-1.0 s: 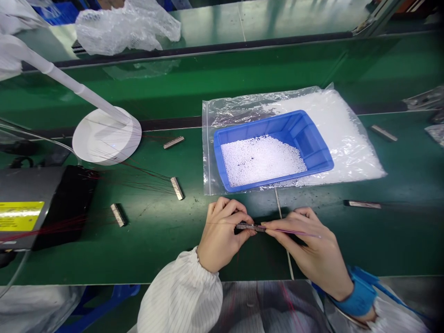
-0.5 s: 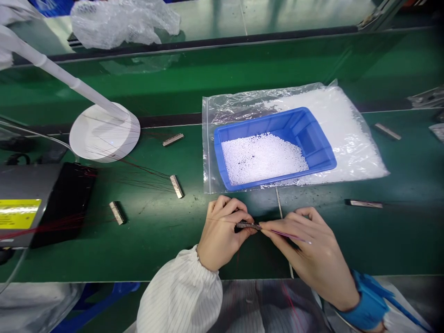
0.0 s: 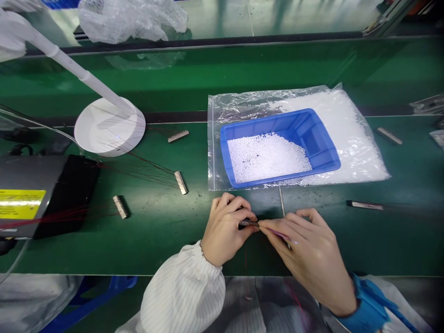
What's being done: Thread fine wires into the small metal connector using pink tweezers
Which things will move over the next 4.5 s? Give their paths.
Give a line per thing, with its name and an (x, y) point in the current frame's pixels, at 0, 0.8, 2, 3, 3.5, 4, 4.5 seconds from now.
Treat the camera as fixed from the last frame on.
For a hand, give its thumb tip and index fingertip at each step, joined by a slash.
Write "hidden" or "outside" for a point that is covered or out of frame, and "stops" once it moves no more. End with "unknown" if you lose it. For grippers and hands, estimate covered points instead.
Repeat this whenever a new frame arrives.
pink tweezers: (276, 233) (343, 178) (304, 165) (297, 225) (300, 227) (306, 222) (303, 221)
right hand: (268, 227)/(260, 228) (305, 182)/(309, 166) (278, 171)/(275, 168) (276, 225)/(271, 220) (278, 225)/(272, 219) (288, 222)/(281, 214) (284, 222)/(277, 216)

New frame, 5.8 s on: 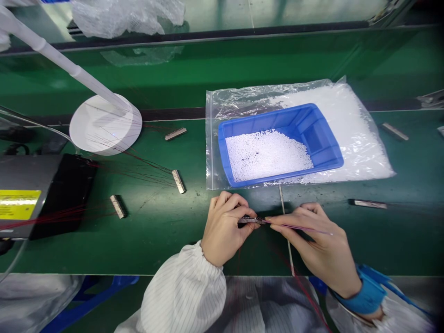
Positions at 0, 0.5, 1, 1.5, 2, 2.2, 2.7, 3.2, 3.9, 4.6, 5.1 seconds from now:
pink tweezers: (297, 228) (289, 226) (275, 229) (292, 226) (294, 228) (330, 196) (271, 154) (264, 155) (308, 223) (296, 225) (298, 226)
right hand: (277, 225)/(270, 221) (272, 225)/(266, 222) (270, 226)/(262, 228) (271, 224)/(267, 221) (274, 227)/(269, 223) (290, 197)/(288, 189) (257, 162)/(258, 163) (251, 163)/(253, 164) (287, 224)/(280, 217) (276, 224)/(269, 219) (277, 225)/(272, 222)

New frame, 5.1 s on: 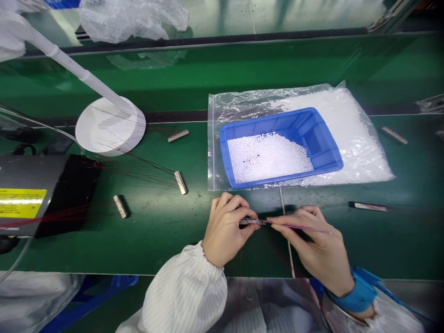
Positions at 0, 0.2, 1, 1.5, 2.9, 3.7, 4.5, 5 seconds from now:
pink tweezers: (298, 228) (300, 229) (295, 229) (289, 231) (286, 241) (279, 232) (294, 227) (398, 164)
right hand: (277, 227)/(272, 224) (278, 227)/(273, 223) (274, 226)/(270, 223) (273, 227)/(267, 224) (294, 237)/(273, 221) (285, 231)/(268, 218) (296, 227)/(280, 213) (420, 155)/(357, 162)

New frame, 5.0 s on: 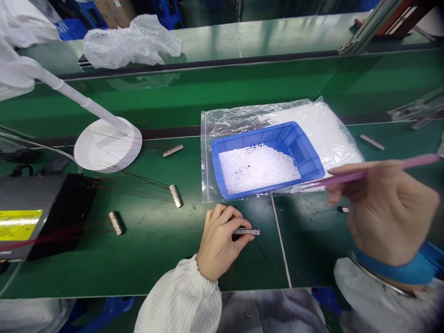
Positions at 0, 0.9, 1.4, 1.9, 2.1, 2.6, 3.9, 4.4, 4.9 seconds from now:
pink tweezers: (364, 173) (286, 162) (284, 159) (297, 213) (287, 227) (287, 231) (320, 237) (330, 228) (340, 218)
right hand: (379, 165)/(332, 171) (272, 167)/(273, 166) (270, 163)/(271, 163) (277, 217)/(274, 213) (271, 231)/(267, 224) (272, 235)/(267, 227) (306, 245)/(298, 234) unknown

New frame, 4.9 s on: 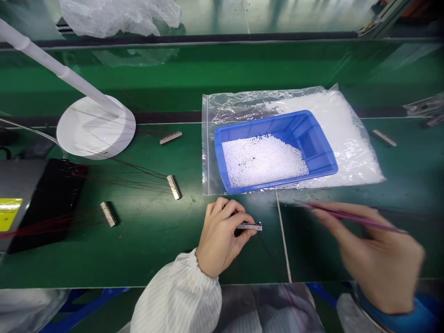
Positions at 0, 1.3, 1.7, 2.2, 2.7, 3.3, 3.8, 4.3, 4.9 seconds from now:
pink tweezers: (350, 217) (294, 227) (298, 228) (296, 229) (291, 237) (286, 240) (353, 216) (293, 165) (288, 162)
right hand: (313, 218)/(312, 210) (277, 230)/(274, 227) (280, 229)/(276, 227) (277, 229)/(274, 228) (273, 233)/(268, 229) (270, 234)/(264, 232) (305, 211)/(308, 200) (276, 170)/(274, 165) (272, 166)/(271, 165)

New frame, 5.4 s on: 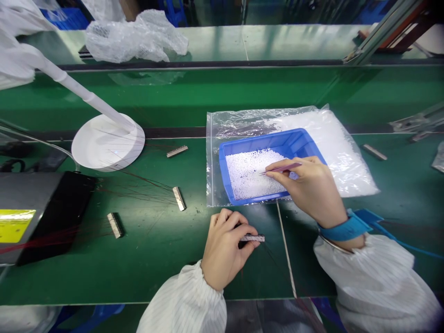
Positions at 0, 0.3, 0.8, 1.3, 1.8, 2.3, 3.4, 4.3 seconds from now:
pink tweezers: (281, 169) (279, 169) (333, 225) (299, 241) (298, 242) (301, 241) (300, 243) (299, 245)
right hand: (269, 172)/(268, 173) (267, 172)/(266, 173) (302, 223)/(299, 216) (283, 241)/(279, 237) (281, 242)/(277, 237) (284, 242)/(280, 237) (282, 242)/(278, 240) (281, 243)/(273, 238)

